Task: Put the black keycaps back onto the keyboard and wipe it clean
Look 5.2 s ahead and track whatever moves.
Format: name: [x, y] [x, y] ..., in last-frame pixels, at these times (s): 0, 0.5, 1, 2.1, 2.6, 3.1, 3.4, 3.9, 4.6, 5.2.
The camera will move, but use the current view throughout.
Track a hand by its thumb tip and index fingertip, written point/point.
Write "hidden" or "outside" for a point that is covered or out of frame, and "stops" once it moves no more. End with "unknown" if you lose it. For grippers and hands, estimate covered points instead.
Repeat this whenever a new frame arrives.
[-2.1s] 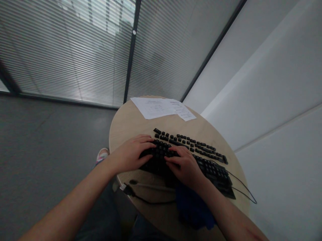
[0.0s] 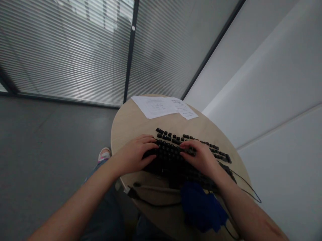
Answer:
black keycap: [181, 149] [176, 158] [177, 159] hidden hidden hidden hidden hidden hidden hidden
black keycap: [184, 136] [184, 136] [184, 136] [184, 136] [183, 133] [182, 159] [180, 161] [180, 163] hidden hidden
right hand: [182, 151]/[180, 146] [177, 164]/[170, 153] [175, 162]/[173, 165] [191, 136]/[187, 133] [185, 134]/[183, 132] [184, 163]/[182, 161] [181, 164]/[180, 162] [181, 164]/[179, 164] [195, 135]/[192, 134] [189, 135]/[188, 134]

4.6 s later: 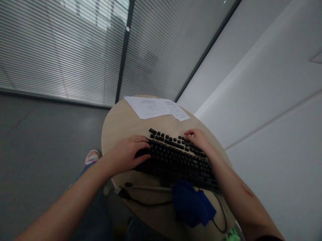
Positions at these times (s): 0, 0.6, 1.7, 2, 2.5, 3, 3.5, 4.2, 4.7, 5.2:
black keycap: [180, 137] [181, 136] [175, 164] [175, 164] [175, 165] hidden hidden hidden hidden hidden
black keycap: [183, 139] [183, 139] [183, 139] [183, 139] [183, 139] [183, 139] [183, 138] [184, 157] [181, 164] [180, 164]
right hand: [187, 136]/[185, 135] [182, 136]/[181, 135] [177, 165]/[174, 166] [176, 166]/[174, 166] [176, 168]/[173, 168] [192, 140]/[189, 139] [186, 138]/[184, 137] [184, 158]/[183, 157] [182, 166]/[179, 167] [182, 166]/[178, 166]

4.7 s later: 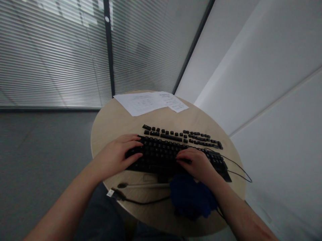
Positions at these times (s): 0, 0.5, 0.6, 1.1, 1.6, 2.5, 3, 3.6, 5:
black keycap: [185, 132] [185, 132] [185, 132] [185, 132] [185, 132] [185, 132] [184, 130] [182, 157] [181, 159]
right hand: [179, 160]/[176, 161] [179, 160]/[175, 161] [179, 160]/[175, 160] [180, 161]/[175, 162] [178, 162]/[175, 161] [190, 131]/[186, 129] [185, 131]/[184, 129] [184, 159]/[182, 159] [184, 160]/[180, 160]

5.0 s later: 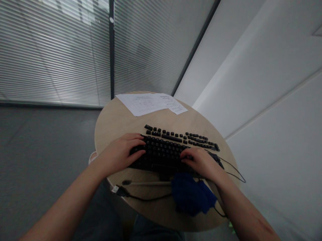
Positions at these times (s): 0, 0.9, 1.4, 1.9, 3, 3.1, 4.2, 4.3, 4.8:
black keycap: [187, 134] [187, 134] [187, 134] [186, 130] [186, 158] [186, 158] hidden hidden hidden
right hand: [184, 160]/[180, 160] [187, 154]/[185, 155] [191, 133]/[189, 133] [187, 130]/[187, 130] [189, 160]/[186, 162] [188, 159]/[185, 162] [192, 151]/[186, 150] [199, 145]/[193, 143] [199, 142]/[194, 140]

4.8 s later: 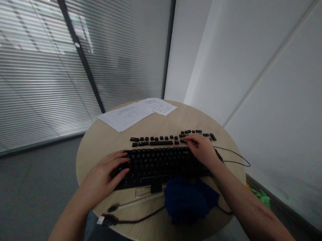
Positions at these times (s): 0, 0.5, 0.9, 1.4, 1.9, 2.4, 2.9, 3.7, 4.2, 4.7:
black keycap: [182, 133] [182, 133] [181, 132] [180, 127] [184, 155] [182, 162] [180, 161] [182, 162] [182, 163] hidden
right hand: [188, 141]/[183, 141] [187, 129]/[184, 129] [183, 133]/[181, 131] [181, 127]/[179, 127] [185, 157]/[185, 156] [184, 165]/[179, 162] [188, 166]/[175, 157] [184, 165]/[180, 164] [184, 165]/[180, 165] [188, 153]/[185, 155]

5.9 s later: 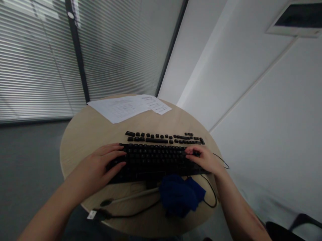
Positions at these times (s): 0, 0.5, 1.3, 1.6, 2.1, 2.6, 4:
black keycap: [187, 153] [184, 159] [183, 162] [182, 162] [186, 157] [184, 157] hidden
right hand: [187, 155]/[185, 153] [186, 161]/[182, 159] [187, 162]/[179, 164] [187, 163]/[180, 165] [194, 157]/[184, 159] [192, 159]/[182, 158] [193, 131]/[190, 130]

